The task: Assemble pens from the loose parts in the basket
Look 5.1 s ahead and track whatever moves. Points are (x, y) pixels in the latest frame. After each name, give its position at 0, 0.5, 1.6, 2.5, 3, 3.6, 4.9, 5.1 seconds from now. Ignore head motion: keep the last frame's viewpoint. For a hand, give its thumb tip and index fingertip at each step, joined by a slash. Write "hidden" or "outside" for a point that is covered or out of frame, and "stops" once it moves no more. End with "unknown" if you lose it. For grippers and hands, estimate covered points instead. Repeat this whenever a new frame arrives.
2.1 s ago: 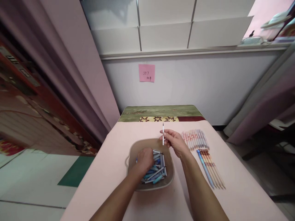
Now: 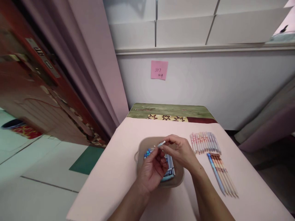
pale blue pen barrel: (157, 147) (156, 149) (133, 147) (138, 150) (149, 156) (133, 153) (129, 158) (130, 160)
turquoise pen grip section: hidden hidden hidden (158, 149) (156, 150) (138, 148) (138, 154) (137, 156)
left hand: (158, 147)/(161, 152) (162, 155)/(162, 147) (143, 143)/(143, 145) (148, 147)/(149, 149) (157, 155)/(157, 155) (143, 151)/(142, 151) (141, 159)/(141, 154) (143, 161)/(140, 158)
right hand: (163, 145)/(162, 145) (160, 149)/(158, 150) (166, 150)/(163, 150) (163, 151)/(160, 149) (158, 151)/(155, 146) (155, 168)/(151, 167) unknown

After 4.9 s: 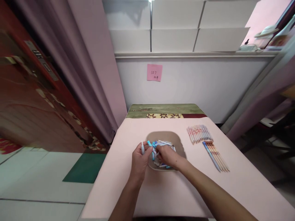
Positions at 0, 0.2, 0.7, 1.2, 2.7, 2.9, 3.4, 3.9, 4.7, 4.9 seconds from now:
pale blue pen barrel: (142, 148) (144, 149) (148, 148) (154, 151) (153, 151) (154, 151) (153, 152) (143, 150) (139, 149) (138, 148)
turquoise pen grip section: (149, 144) (150, 145) (156, 146) (165, 148) (162, 147) (163, 148) (162, 148) (151, 143) (146, 142) (146, 142)
left hand: (154, 147)/(151, 144) (156, 147)/(151, 147) (160, 147)/(157, 149) (165, 153)/(164, 151) (163, 152)/(162, 151) (164, 152)/(163, 151) (164, 152)/(163, 150) (155, 148)/(153, 146) (149, 147)/(148, 145) (149, 146)/(148, 144)

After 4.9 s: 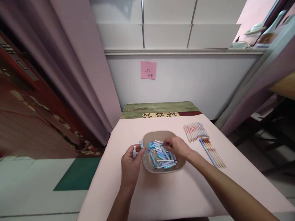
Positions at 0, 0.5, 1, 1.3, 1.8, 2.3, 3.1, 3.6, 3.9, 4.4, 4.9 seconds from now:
pale blue pen barrel: (134, 152) (136, 153) (138, 154) (142, 156) (145, 156) (141, 154) stops
turquoise pen grip section: (142, 145) (143, 146) (145, 146) (150, 151) (153, 149) (147, 146) (149, 148) (148, 146) (151, 148) stops
white pen refill: hidden hidden hidden hidden hidden hidden hidden hidden hidden (163, 132) (165, 139)
left hand: (145, 149)/(144, 147) (147, 150)/(145, 148) (149, 151)/(148, 148) (152, 153)/(151, 150) (155, 153)/(154, 151) (151, 150)/(148, 148) (152, 152)/(150, 150) (152, 151)/(150, 147) (154, 152)/(152, 149) stops
right hand: (167, 147)/(163, 146) (158, 158)/(156, 158) (155, 151)/(153, 151) (156, 149)/(155, 150) (161, 140)/(159, 141) (172, 144)/(170, 145) (168, 143)/(166, 142) (174, 136)/(171, 137) (168, 141)/(166, 143) (167, 138)/(166, 138) (169, 145)/(168, 146)

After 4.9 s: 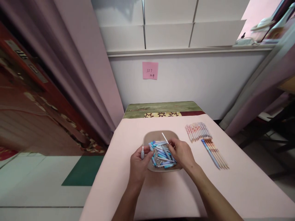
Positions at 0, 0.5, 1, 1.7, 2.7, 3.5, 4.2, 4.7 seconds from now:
pale blue pen barrel: (142, 153) (140, 152) (138, 151) (144, 160) (147, 159) (147, 154) (151, 157) (150, 159)
turquoise pen grip section: (152, 148) (148, 146) (146, 145) (154, 154) (156, 151) (159, 151) (164, 152) (162, 152)
left hand: (155, 152)/(153, 149) (151, 150)/(149, 148) (150, 150)/(148, 147) (153, 155)/(154, 150) (159, 154)/(157, 150) (160, 152)/(159, 152) (163, 157)/(164, 154) (162, 157)/(162, 153)
right hand: (169, 145)/(168, 145) (172, 145)/(171, 145) (163, 147)/(161, 148) (156, 149)/(155, 148) (170, 149)/(170, 150) (169, 142)/(168, 144) (167, 146)/(164, 148) (175, 145)/(170, 142)

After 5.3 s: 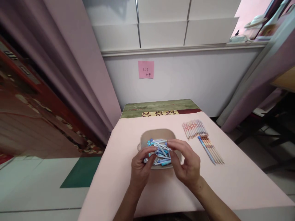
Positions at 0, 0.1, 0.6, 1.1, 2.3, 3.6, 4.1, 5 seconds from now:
pale blue pen barrel: (146, 161) (146, 161) (145, 161) (142, 156) (144, 157) (137, 153) (142, 155) (150, 149)
turquoise pen grip section: (157, 152) (157, 152) (156, 154) (157, 149) (155, 155) (146, 148) (150, 150) (157, 141)
left hand: (155, 155)/(157, 151) (155, 155)/(156, 150) (154, 156)/(156, 151) (154, 151)/(153, 146) (155, 156)/(154, 150) (148, 151)/(147, 150) (150, 153)/(150, 150) (158, 151)/(159, 146)
right hand: (171, 153)/(166, 145) (168, 159)/(159, 152) (163, 160)/(160, 148) (162, 148)/(161, 149) (161, 148)/(159, 150) (154, 148)/(153, 149) (154, 146)/(153, 147) (153, 153)/(152, 151)

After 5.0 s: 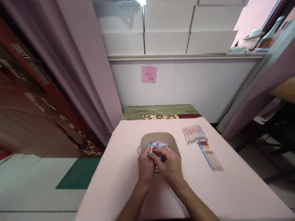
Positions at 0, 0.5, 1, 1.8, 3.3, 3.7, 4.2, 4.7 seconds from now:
pale blue pen barrel: (151, 152) (179, 140) (177, 144) (162, 147) (156, 149) (159, 151) (157, 148) (157, 149)
turquoise pen grip section: (158, 144) (160, 146) (163, 146) (147, 144) stops
left hand: (158, 154)/(160, 149) (164, 151)/(163, 150) (164, 150)/(165, 147) (152, 144)/(153, 144) stops
right hand: (154, 155)/(152, 153) (176, 144)/(176, 142) (178, 146)/(174, 143) (164, 149)/(164, 148) (161, 152)/(161, 151) (161, 153)/(161, 152) (165, 150)/(165, 159) (163, 152)/(162, 159)

